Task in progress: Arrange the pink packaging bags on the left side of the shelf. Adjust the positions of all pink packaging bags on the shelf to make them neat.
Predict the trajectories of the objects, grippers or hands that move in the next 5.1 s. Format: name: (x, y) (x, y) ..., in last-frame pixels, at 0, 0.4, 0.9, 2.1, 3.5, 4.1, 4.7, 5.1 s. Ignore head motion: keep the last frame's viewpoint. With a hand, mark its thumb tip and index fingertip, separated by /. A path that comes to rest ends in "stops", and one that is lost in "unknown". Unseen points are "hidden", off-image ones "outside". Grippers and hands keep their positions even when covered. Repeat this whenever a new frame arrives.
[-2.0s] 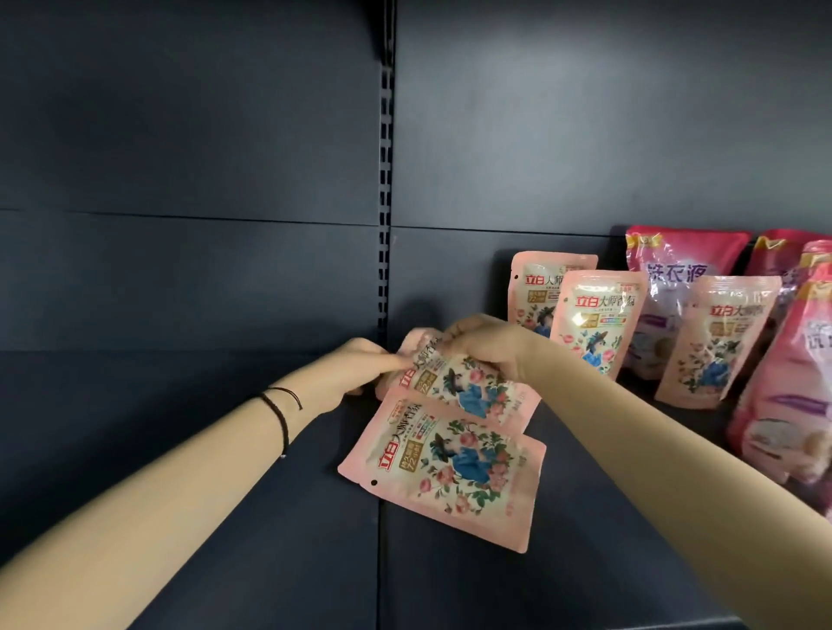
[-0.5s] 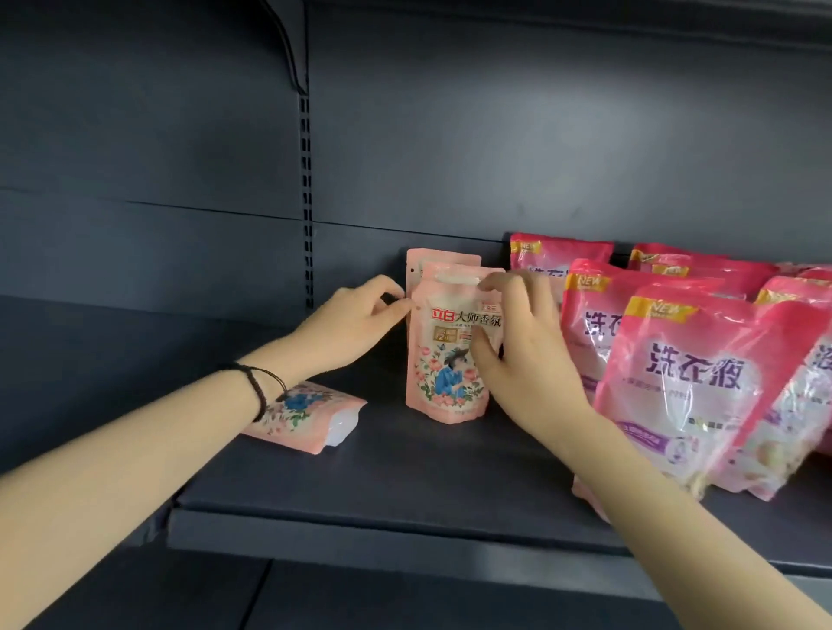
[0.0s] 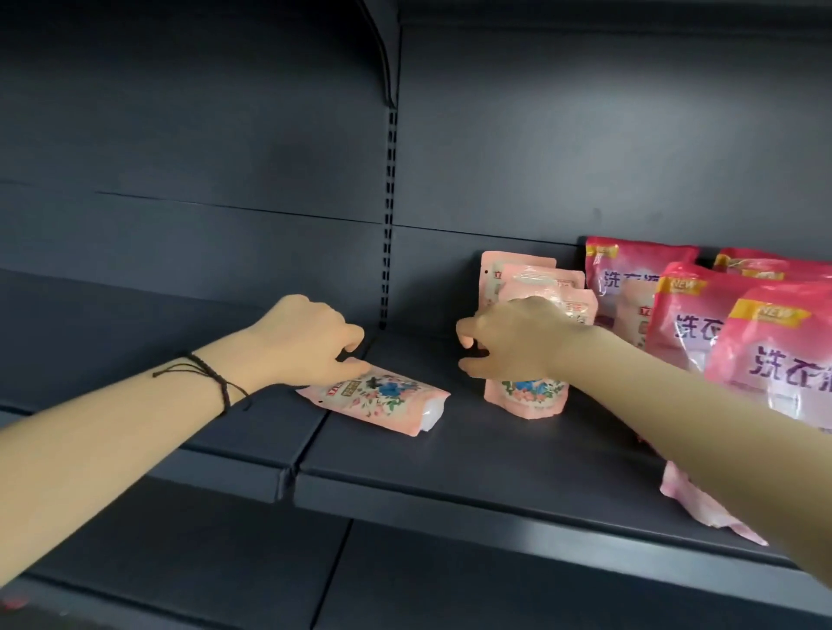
small peach floral detergent pouch: (380, 396) (380, 396) (389, 405) (545, 382) stops
left hand: (375, 362)/(357, 346) (323, 375)/(309, 367) (329, 372)/(322, 376) (506, 394)/(514, 384) (501, 412)/(507, 438) (482, 421)/(474, 395) (553, 472)/(532, 442) outside/(786, 526)
right hand: (455, 355)/(468, 335) (367, 369)/(380, 355) (369, 358)/(370, 358) (575, 414)/(577, 397) (576, 425)/(571, 440) (583, 433)/(581, 422) (595, 460)/(613, 459) outside

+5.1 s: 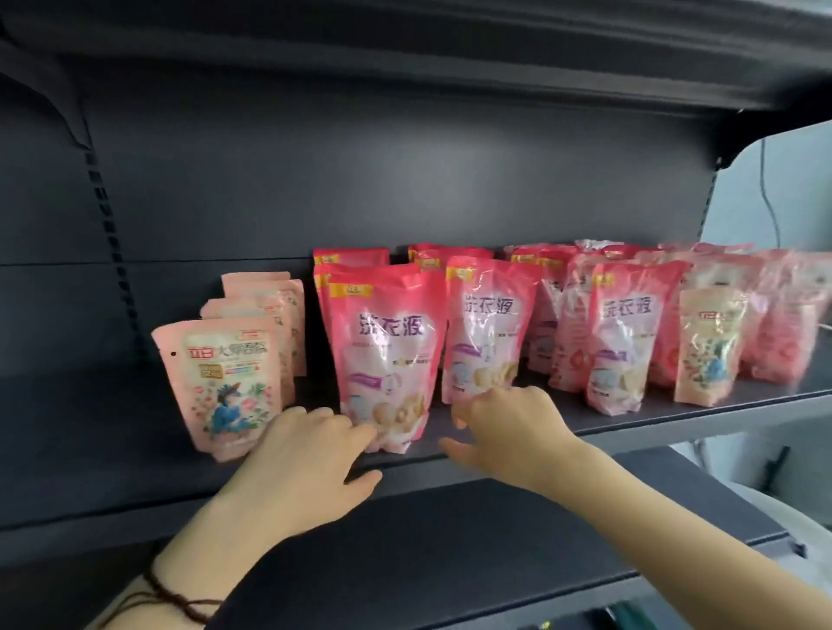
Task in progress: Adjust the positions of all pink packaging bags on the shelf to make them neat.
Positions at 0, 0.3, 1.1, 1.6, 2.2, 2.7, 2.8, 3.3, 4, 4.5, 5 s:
small peach floral detergent pouch: (710, 346) (710, 346) (723, 340) (748, 333) (587, 355) (374, 394) (326, 403) (224, 395) (211, 387) (216, 392) (263, 399)
left hand: (389, 465)/(381, 434) (579, 450)/(545, 431) (721, 367)/(689, 331) (720, 346)/(718, 351) (547, 368)/(557, 372) (327, 408)/(333, 399) (277, 413)/(281, 395) (205, 416)/(175, 386) (220, 461)/(185, 404) (209, 451)/(174, 424) (433, 462)/(399, 436)
right hand: (434, 434)/(456, 416) (625, 425)/(628, 400) (742, 355)/(743, 355) (762, 345)/(765, 349) (606, 364)/(603, 372) (420, 398)/(412, 405) (376, 408)/(368, 415) (268, 425)/(270, 412) (258, 434)/(271, 421) (304, 449)/(331, 429) (508, 451)/(513, 422)

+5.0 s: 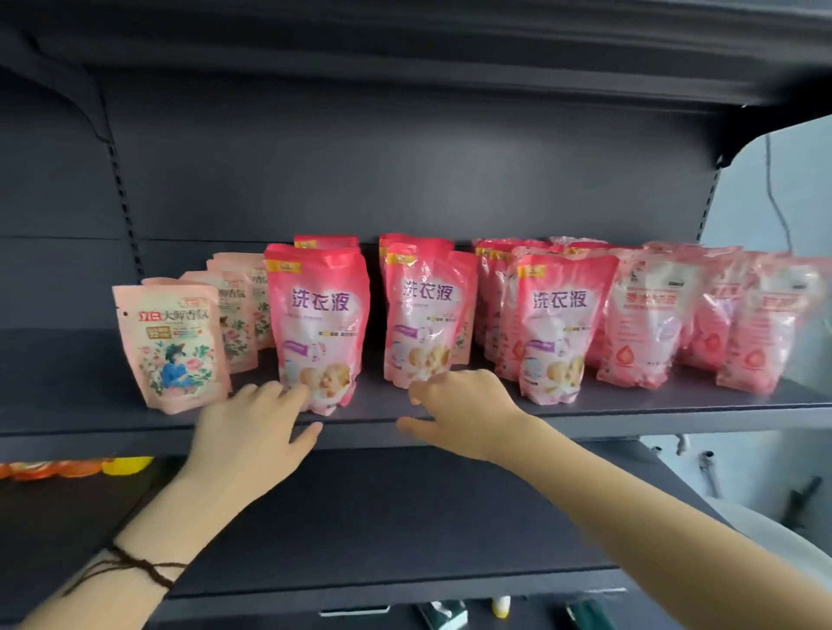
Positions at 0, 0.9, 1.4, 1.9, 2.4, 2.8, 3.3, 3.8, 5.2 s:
pale pink perfumed detergent pouch: (654, 318) (654, 318) (641, 319) (624, 325) (696, 341) (745, 342) (710, 332) (703, 336) (743, 337)
left hand: (324, 419)/(305, 395) (685, 354)/(666, 334) (662, 327)/(627, 289) (652, 335)/(632, 310) (761, 350)/(694, 322) (808, 348)/(760, 320) (774, 336)/(728, 309) (783, 357)/(753, 336) (594, 239)/(589, 239)
right hand: (396, 417)/(417, 396) (683, 359)/(687, 359) (688, 324)/(686, 309) (671, 325)/(670, 326) (766, 339)/(763, 349) (828, 340)/(825, 339) (796, 328)/(791, 327) (781, 355)/(791, 344) (616, 249)/(616, 253)

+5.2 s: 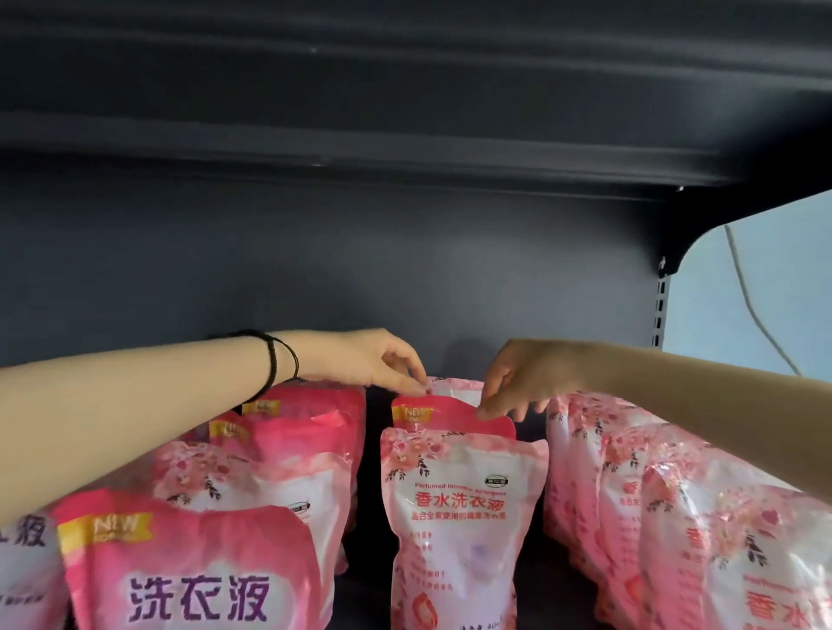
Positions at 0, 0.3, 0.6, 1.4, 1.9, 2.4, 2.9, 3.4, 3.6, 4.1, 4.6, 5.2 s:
bright pink baby detergent pouch: (452, 417) (455, 418) (459, 389) (326, 339) outside outside outside outside outside outside outside outside
left hand: (429, 394)/(429, 389) (435, 413)/(428, 413) (438, 338)/(432, 340) (181, 29)/(208, 97) outside outside outside outside outside outside outside (156, 453)/(179, 428)
right hand: (471, 413)/(483, 414) (483, 419)/(485, 423) (489, 339)/(489, 337) outside/(326, 46) outside outside outside outside outside outside outside (278, 440)/(290, 447)

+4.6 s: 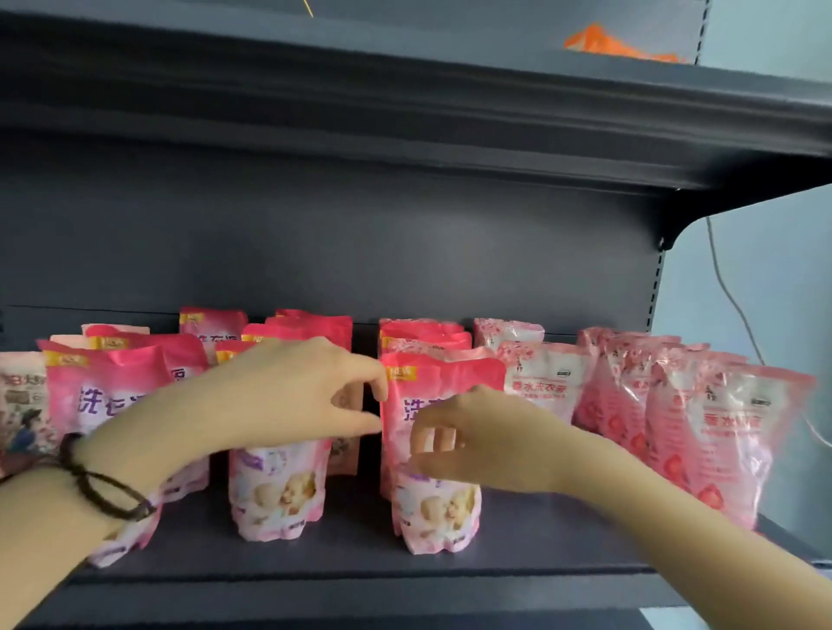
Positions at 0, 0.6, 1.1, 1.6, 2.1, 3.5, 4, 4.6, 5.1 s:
pale pink perfumed detergent pouch: (442, 352) (442, 352) (442, 357) (455, 309) (557, 310) hidden (541, 421) (543, 410) (541, 407)
left hand: (387, 424)/(394, 395) (423, 335)/(423, 326) (423, 348)/(422, 349) (431, 238)/(435, 252) (532, 212)/(537, 225) unknown
right hand: (404, 459)/(411, 455) (485, 329)/(486, 334) (460, 356)/(461, 357) (483, 248)/(487, 257) (592, 208)/(592, 219) unknown

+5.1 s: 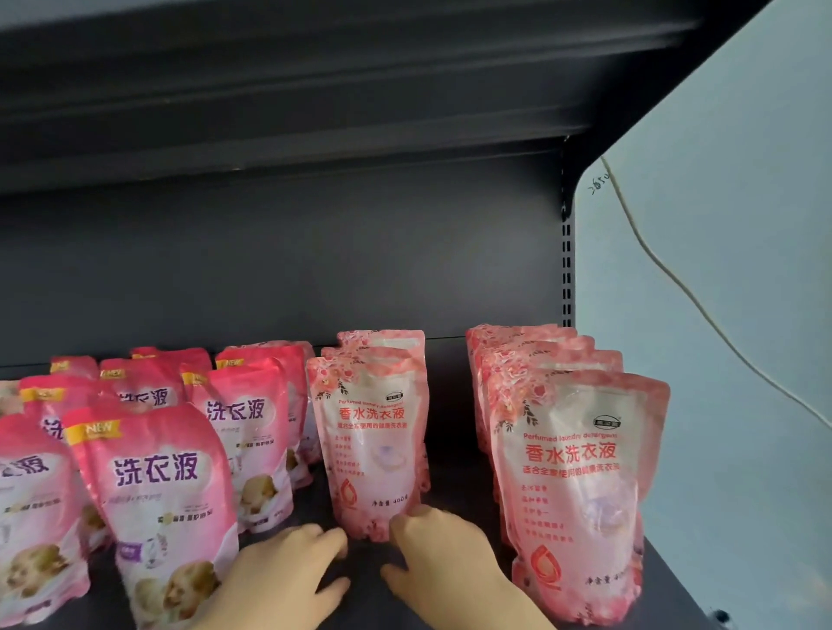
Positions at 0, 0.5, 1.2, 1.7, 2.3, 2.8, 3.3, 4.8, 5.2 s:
pale pink perfumed detergent pouch: (279, 346) (279, 346) (279, 346) (279, 346) (277, 346) (271, 316) (271, 253) (373, 486) (374, 477)
left hand: (366, 563)/(359, 529) (258, 627)/(260, 579) outside (172, 265)/(169, 292) (250, 342)/(252, 349) (236, 277)/(238, 288) (200, 176)/(219, 180) unknown
right hand: (383, 556)/(400, 532) (321, 566)/(351, 529) outside (179, 260)/(204, 274) (286, 341)/(297, 347) (293, 272)/(290, 283) (289, 142)/(290, 143) (390, 579)/(408, 464) (383, 581)/(399, 463)

